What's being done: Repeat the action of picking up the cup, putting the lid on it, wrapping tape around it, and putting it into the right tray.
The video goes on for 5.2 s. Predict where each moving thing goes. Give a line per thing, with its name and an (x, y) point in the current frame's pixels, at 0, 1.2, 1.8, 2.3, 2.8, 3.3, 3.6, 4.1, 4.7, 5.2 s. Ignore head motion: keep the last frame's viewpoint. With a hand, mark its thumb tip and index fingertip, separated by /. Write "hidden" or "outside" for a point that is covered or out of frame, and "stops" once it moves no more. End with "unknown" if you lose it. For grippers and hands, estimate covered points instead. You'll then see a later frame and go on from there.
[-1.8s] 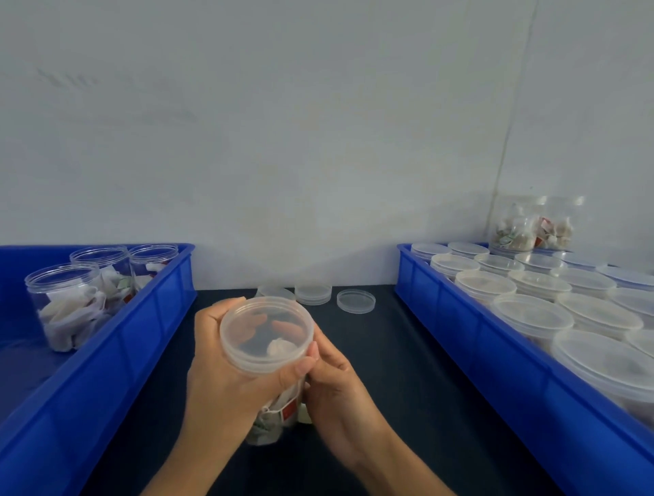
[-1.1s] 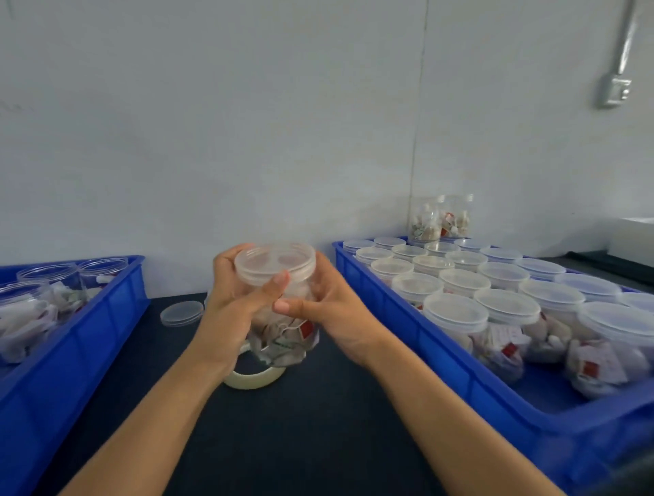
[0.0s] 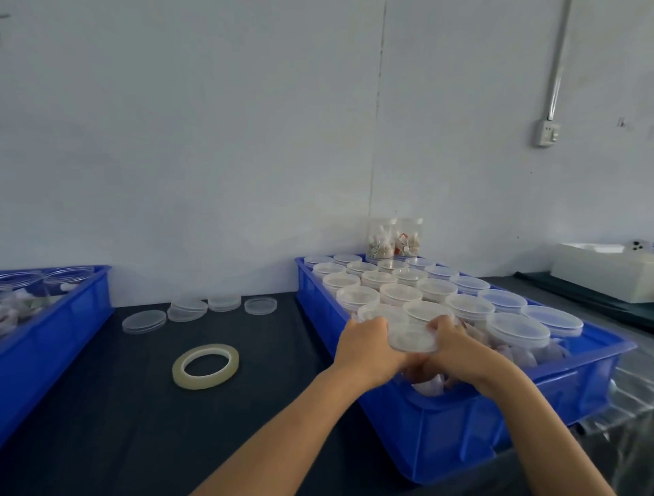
lidded clear jar of tea bags: (419, 358) (405, 358) hidden hidden hidden hidden hidden hidden hidden hidden
clear jar of tea bags with red tags: (6, 315) (6, 315) (6, 315) outside outside (112, 273) (143, 331) (132, 336) (101, 338) (107, 337)
left hand: (430, 351)/(390, 345) (221, 300)/(210, 294) (45, 315)/(33, 309) outside outside (116, 252)/(91, 246) (148, 306)/(123, 303) (163, 360)/(107, 325) (131, 341)/(68, 324) (134, 341)/(73, 321)
right hand: (406, 378)/(427, 324) (215, 322)/(213, 323) (62, 310)/(51, 299) (12, 296)/outside (0, 278)/outside (103, 251)/(107, 245) (134, 310)/(138, 303) (125, 327)/(142, 315) (132, 322)/(141, 298) (124, 312)/(139, 293)

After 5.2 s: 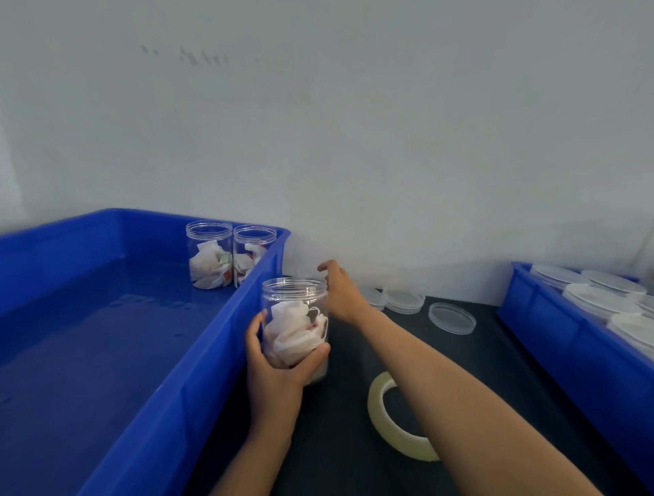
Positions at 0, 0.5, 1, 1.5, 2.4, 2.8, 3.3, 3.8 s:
clear jar of tea bags with red tags: (295, 328) (362, 371) (368, 383) (362, 385) (378, 384) (370, 379) (368, 376) (375, 379)
clear plastic lid: hidden (384, 324) (427, 373) (417, 381) (431, 387) (428, 375) (423, 365) (395, 349)
left hand: (330, 349)/(269, 303) (387, 416)/(353, 321) (382, 406)/(321, 331) (348, 357)/(353, 352) (384, 382)/(356, 341) (359, 360)/(345, 336) (360, 365)/(342, 331) (401, 427)/(360, 325)
right hand: (305, 292)/(318, 271) (409, 320)/(391, 307) (423, 356)/(417, 326) (412, 381)/(404, 331) (434, 342)/(406, 336) (428, 348)/(419, 313) (412, 357)/(407, 315) (410, 363)/(408, 314)

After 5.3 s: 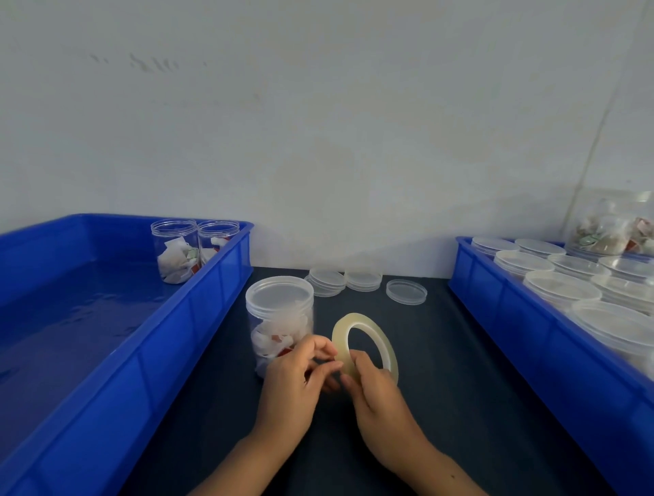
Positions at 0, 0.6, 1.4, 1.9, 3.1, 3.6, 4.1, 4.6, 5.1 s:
clear jar of tea bags with red tags: (280, 329) (280, 329) (280, 329) (280, 329) (280, 329) (282, 334) (310, 353) stops
clear plastic lid: (279, 295) (279, 295) (279, 295) (279, 295) (279, 295) (280, 296) (313, 300) stops
roll of clear tape: (365, 350) (361, 352) (360, 355) (369, 355) (381, 357) (381, 342) (376, 297) (351, 298) (347, 296)
left hand: (335, 363)/(338, 356) (331, 364)/(335, 363) (329, 357)/(334, 360) (330, 353)/(335, 352) (340, 360)/(341, 350) (315, 327)/(247, 274) (320, 332)/(297, 290) (329, 336)/(298, 285) (327, 334)/(296, 288)
right hand: (341, 372)/(331, 375) (339, 374)/(329, 375) (342, 369)/(334, 370) (345, 357)/(350, 343) (356, 353)/(349, 346) (353, 345)/(359, 369) (353, 301)/(372, 334) (328, 299)/(349, 334) (324, 300)/(346, 333)

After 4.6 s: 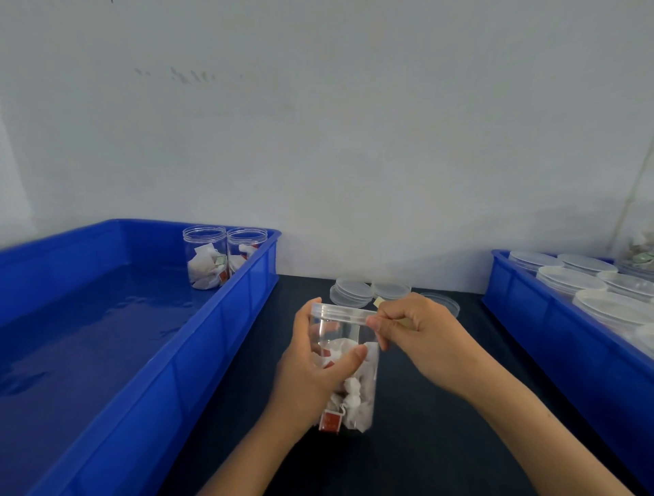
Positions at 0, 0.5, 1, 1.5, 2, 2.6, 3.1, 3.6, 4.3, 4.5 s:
clear jar of tea bags with red tags: (343, 370) (342, 369) (342, 371) (337, 376) (333, 375) (332, 379) (328, 362) (315, 363) (322, 372) (325, 375)
clear plastic lid: (344, 313) (342, 312) (342, 315) (336, 318) (337, 319) (338, 320) (333, 314) (320, 310) (331, 317) (335, 319)
roll of clear tape: (396, 315) (393, 313) (394, 316) (426, 379) (410, 336) (416, 370) (405, 382) (392, 380) hidden hidden
left hand: (366, 353)/(331, 298) (364, 351)/(330, 300) (371, 353)/(329, 301) (355, 339)/(321, 304) (352, 342)/(323, 305) (326, 325)/(316, 317) (363, 329)/(310, 290) (343, 330)/(305, 312) (340, 338)/(325, 314) (348, 338)/(326, 313)
right hand: (364, 313)/(387, 352) (361, 314)/(384, 351) (359, 313)/(382, 354) (378, 320)/(375, 358) (382, 330)/(368, 325) (367, 330)/(350, 301) (366, 323)/(345, 297) (348, 326)/(356, 320) (361, 325)/(354, 300) (367, 327)/(352, 304)

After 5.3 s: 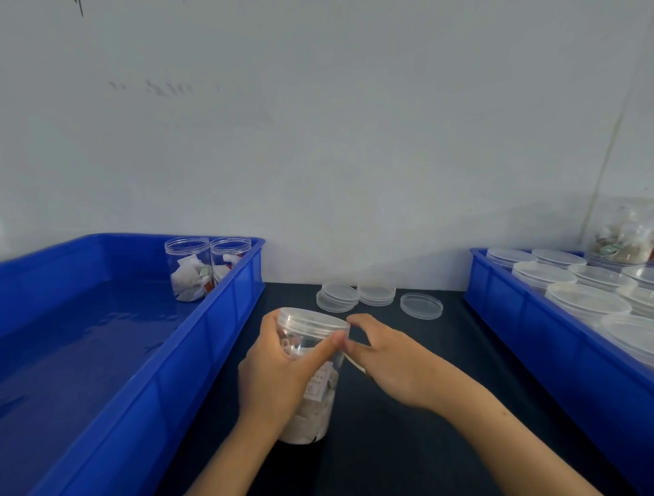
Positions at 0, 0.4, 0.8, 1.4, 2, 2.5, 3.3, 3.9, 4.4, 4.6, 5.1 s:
roll of clear tape: (360, 363) (363, 356) (368, 358) (375, 361) (387, 374) (386, 372) (385, 369) (392, 379) stops
left hand: (344, 336)/(307, 318) (327, 335)/(306, 318) (322, 338)/(289, 314) (316, 326)/(305, 329) (343, 337)/(307, 325) (329, 338)/(318, 335) (316, 319)/(309, 343) (352, 340)/(310, 321) (332, 339)/(318, 329) (340, 339)/(321, 330) (334, 336)/(305, 324)
right hand: (335, 331)/(340, 312) (340, 330)/(345, 329) (344, 328)/(336, 308) (343, 327)/(338, 311) (343, 330)/(345, 314) (357, 327)/(352, 313) (351, 330)/(340, 311) (338, 335)/(336, 309) (352, 330)/(348, 316) (353, 330)/(343, 306) (345, 331)/(332, 307)

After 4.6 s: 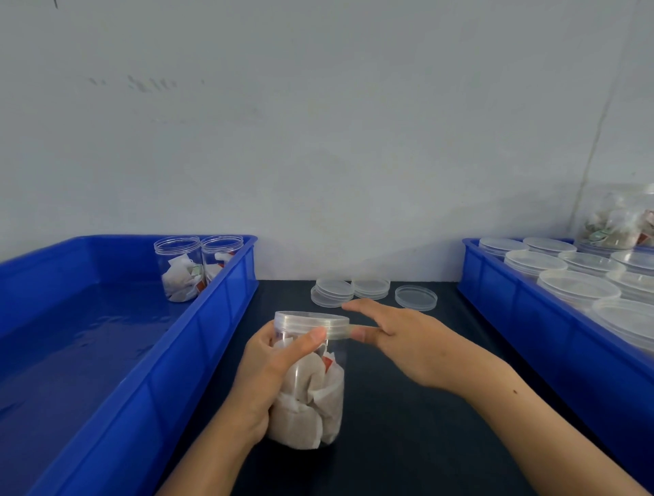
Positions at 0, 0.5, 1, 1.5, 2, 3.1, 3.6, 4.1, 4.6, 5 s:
clear plastic lid: (312, 323) (311, 323) (305, 321) (303, 320) (305, 323) (306, 322) (299, 320) (303, 322) (311, 319) (299, 318)
roll of clear tape: (388, 369) (387, 367) (376, 361) (365, 354) hidden (386, 385) (381, 356) (362, 346) (364, 345) (350, 341)
left hand: (335, 334)/(316, 325) (329, 331)/(299, 320) (341, 333)/(294, 309) (334, 333)/(291, 307) (330, 339)/(304, 309) (341, 333)/(289, 297) (316, 334)/(289, 300) (310, 343)/(290, 306) (314, 321)/(299, 310) (330, 344)/(288, 299)
right hand: (348, 324)/(337, 300) (340, 326)/(326, 301) (332, 326)/(321, 298) (339, 329)/(341, 337) (337, 330)/(318, 316) (330, 334)/(325, 348) (341, 334)/(338, 348) (339, 328)/(326, 323) (335, 323)/(341, 345) (340, 328)/(334, 339)

